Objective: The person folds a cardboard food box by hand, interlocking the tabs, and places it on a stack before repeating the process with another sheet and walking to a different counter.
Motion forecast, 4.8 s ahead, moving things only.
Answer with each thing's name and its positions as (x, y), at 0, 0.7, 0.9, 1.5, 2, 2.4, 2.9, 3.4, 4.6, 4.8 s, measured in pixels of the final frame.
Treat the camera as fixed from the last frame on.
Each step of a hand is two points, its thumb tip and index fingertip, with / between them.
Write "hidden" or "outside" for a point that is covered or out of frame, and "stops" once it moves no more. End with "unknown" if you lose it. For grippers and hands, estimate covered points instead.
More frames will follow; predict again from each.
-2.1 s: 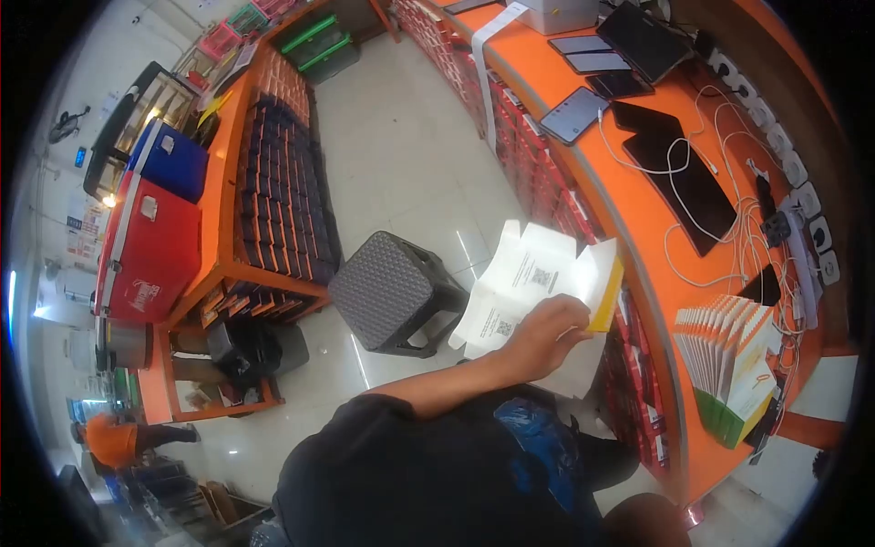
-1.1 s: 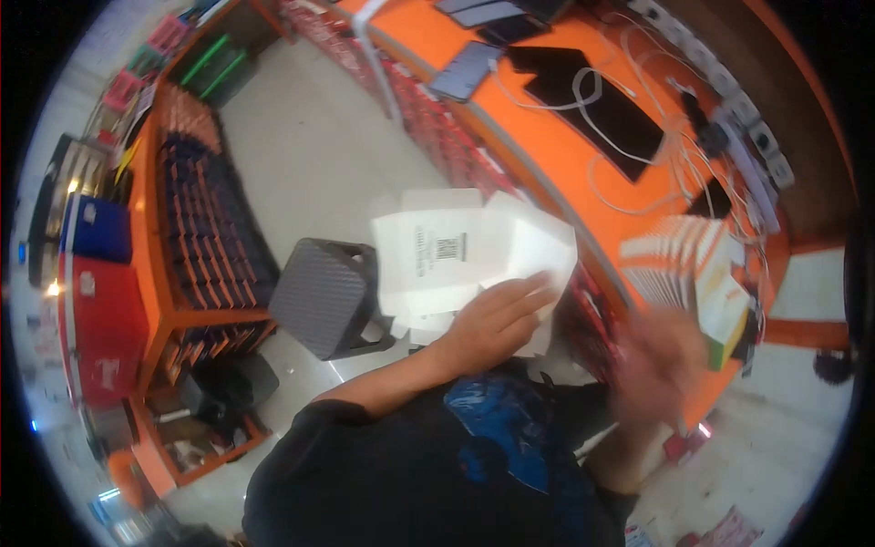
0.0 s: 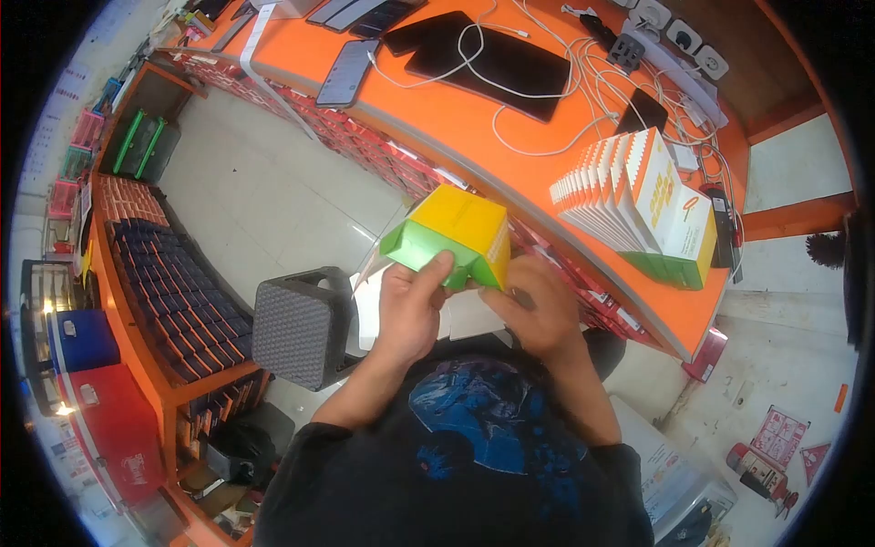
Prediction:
printed cardboard food box: (440, 243) (448, 246) (435, 240) (423, 248) (424, 246) (428, 251) (435, 252) (417, 265) (429, 261) (430, 258)
left hand: (440, 254)/(456, 233) (455, 257)/(466, 239) (465, 260)/(470, 250) (471, 280)/(471, 258) (471, 282)/(468, 264) (395, 256)/(434, 229) (445, 263)/(453, 257) (474, 282)/(471, 269) stops
right hand: (500, 302)/(489, 287) (496, 297)/(491, 286) (495, 297)/(493, 281) (494, 277)/(497, 269) (486, 290)/(491, 278) (492, 294)/(502, 289) (489, 303)/(486, 282) (497, 278)/(502, 268) (503, 280)/(513, 274) (501, 282)/(511, 276)

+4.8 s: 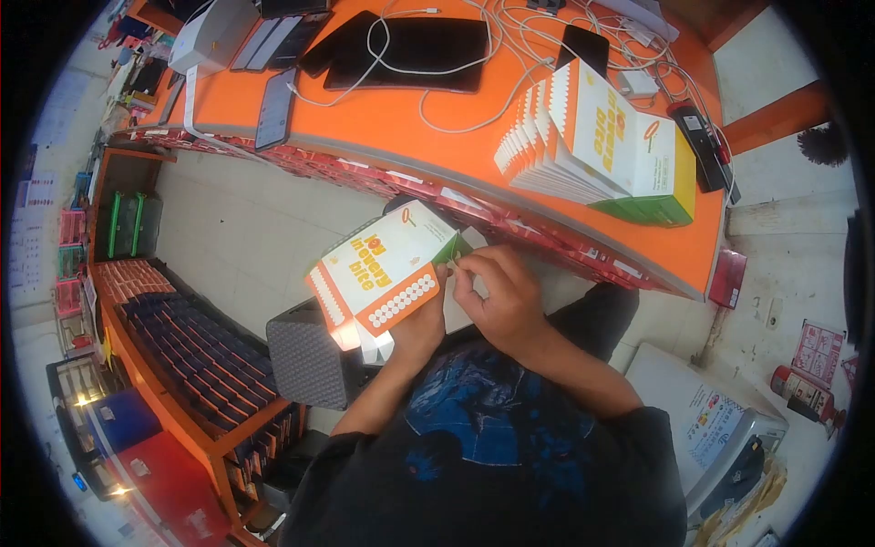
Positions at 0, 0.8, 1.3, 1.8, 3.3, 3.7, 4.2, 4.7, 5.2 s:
printed cardboard food box: (387, 267) (389, 260) (389, 257) (393, 287) (390, 271) (387, 265) (390, 251) (381, 280) (401, 266)
left hand: (444, 272)/(434, 261) (443, 272)/(433, 258) (441, 272)/(428, 255) (447, 286)/(435, 264) (410, 292)/(401, 285) (421, 294)/(413, 286) (429, 302)/(421, 286) (415, 292)/(393, 265) (422, 269)/(424, 254)
right hand: (462, 272)/(467, 264) (462, 275)/(467, 265) (458, 278)/(465, 269) (457, 278)/(460, 267) (440, 294)/(442, 280) (439, 294)/(440, 283) (434, 308)/(441, 294) (453, 298)/(439, 286) (458, 297)/(451, 286)

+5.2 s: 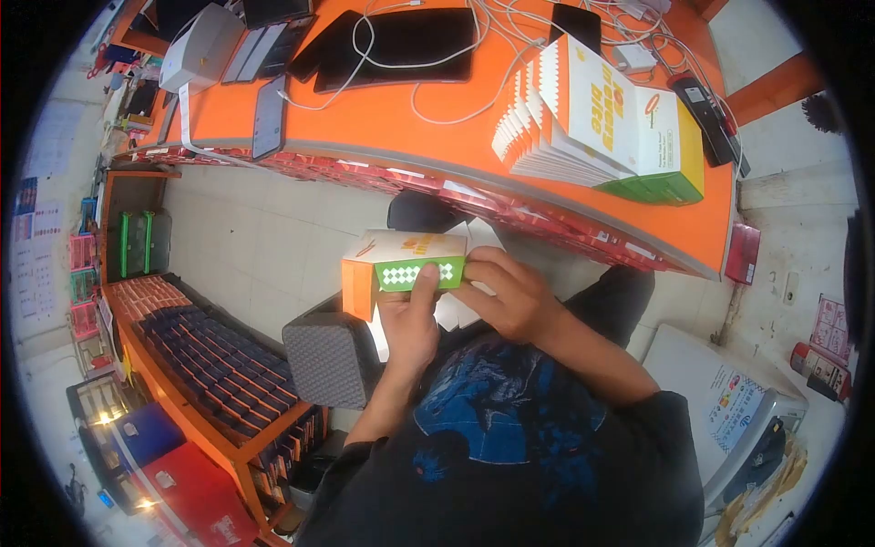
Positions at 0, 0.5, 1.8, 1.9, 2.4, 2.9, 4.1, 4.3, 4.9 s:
printed cardboard food box: (405, 265) (394, 271) (439, 269) (457, 304) (459, 293) (460, 284) (622, 128) (639, 129) (602, 132)
left hand: (426, 266)/(428, 250) (447, 281)/(446, 259) (405, 289)/(390, 256) (419, 289)/(416, 268) (426, 239)/(440, 251) (423, 268)/(449, 273) (649, 194)/(663, 114) (619, 155)/(634, 105) (557, 148)/(547, 99)
right hand: (465, 293)/(456, 282) (469, 273)/(468, 259) (478, 284)/(472, 257) (474, 283)/(479, 263) (459, 236)/(471, 256) (473, 222)/(469, 221) (590, 162)/(629, 102) (594, 166)/(626, 105) (615, 161)/(634, 111)

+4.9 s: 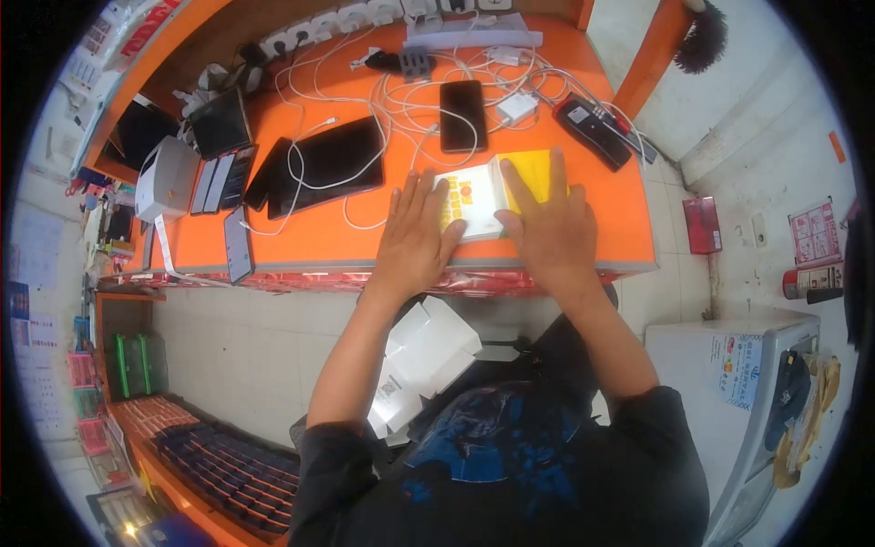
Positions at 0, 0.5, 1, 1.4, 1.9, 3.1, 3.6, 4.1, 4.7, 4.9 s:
printed cardboard food box: (495, 191) (505, 177) stops
printed cardboard food box: (417, 362) (414, 353) (449, 325) (412, 349) (371, 340) (351, 311) (354, 327) (357, 324) (344, 331) (343, 325)
left hand: (458, 221)/(441, 183) (461, 368)/(442, 340) (446, 376)/(442, 355) (435, 363)/(435, 361) (356, 372)/(357, 369) (387, 352)/(363, 330) (376, 346)/(371, 334) stops
right hand: (508, 214)/(509, 164) (533, 243)/(535, 204) (357, 374)/(330, 354) (469, 363)/(463, 324) (451, 362)/(448, 311) (393, 346)/(389, 331) (391, 340)/(384, 330) (391, 338)/(387, 328) (391, 350)/(382, 339) (391, 352)/(391, 337)

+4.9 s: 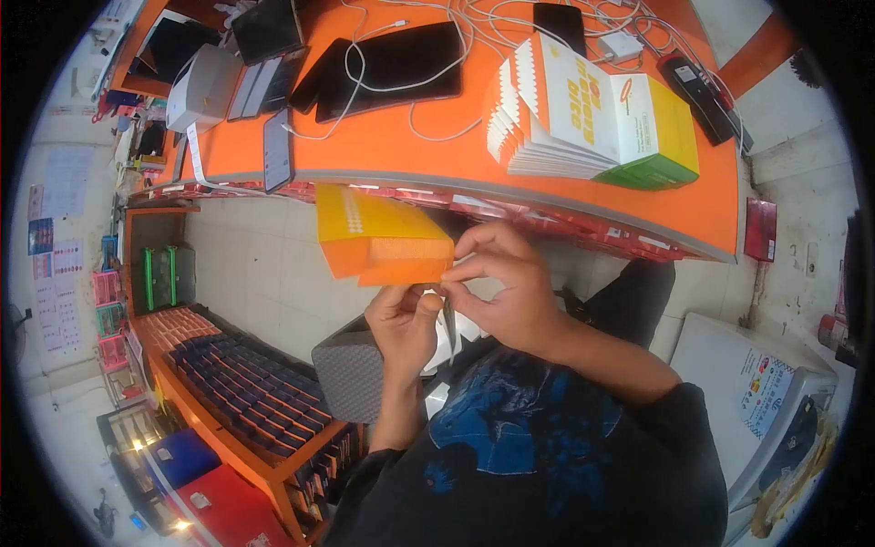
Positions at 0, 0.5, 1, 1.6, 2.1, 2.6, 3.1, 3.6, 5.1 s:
printed cardboard food box: (399, 252) (399, 285) (441, 295) (433, 257) (431, 249) (417, 280) (426, 257) (409, 257) (406, 251)
left hand: (427, 284)/(426, 264) (375, 282)/(362, 249) (406, 267)/(397, 264) (430, 269)/(415, 265) (449, 283)/(437, 263) (419, 286)/(405, 256) (416, 257)/(429, 240) (442, 278)/(451, 261) (456, 277)/(450, 264)
right hand: (450, 291)/(454, 274) (445, 305)/(445, 287) (463, 265)/(465, 248) (463, 271)/(464, 258) (459, 278)/(462, 271) (469, 288)/(453, 274) (470, 297)/(462, 286) (471, 276)/(471, 259) (470, 274)/(474, 261)

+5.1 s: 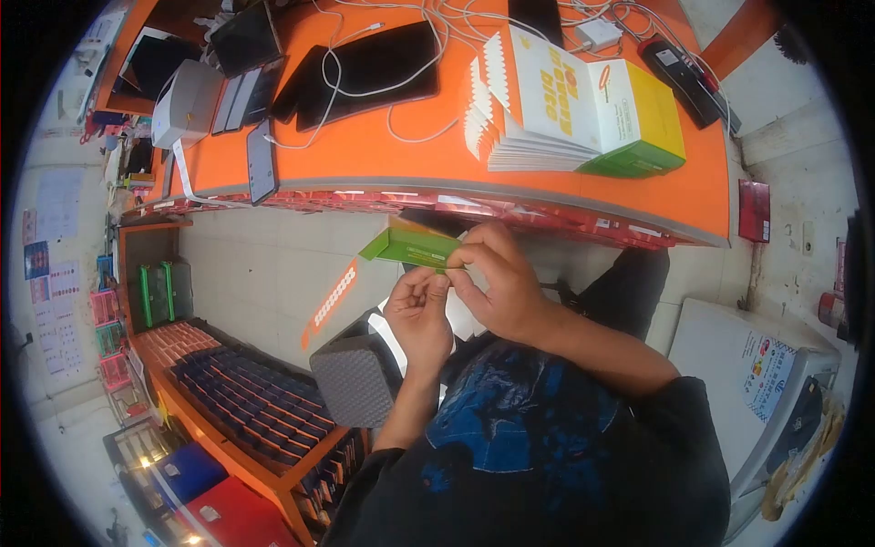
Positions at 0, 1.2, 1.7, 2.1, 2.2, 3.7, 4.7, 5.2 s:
printed cardboard food box: (390, 256) (393, 279) (381, 281) (384, 305) (385, 288) (380, 274) (380, 264) (379, 279)
left hand: (442, 278)/(436, 265) (350, 278)/(393, 247) (393, 261)/(397, 247) (432, 278)/(429, 272) (434, 280)/(431, 270) (426, 284)/(415, 263) (373, 320)/(369, 313) (417, 301)/(409, 298)
right hand: (456, 275)/(458, 262) (464, 292)/(467, 286) (458, 290)/(453, 279) (461, 274)/(461, 264) (462, 277)/(459, 267) (451, 294)/(456, 268) (429, 315)/(421, 298) (440, 301)/(435, 288)

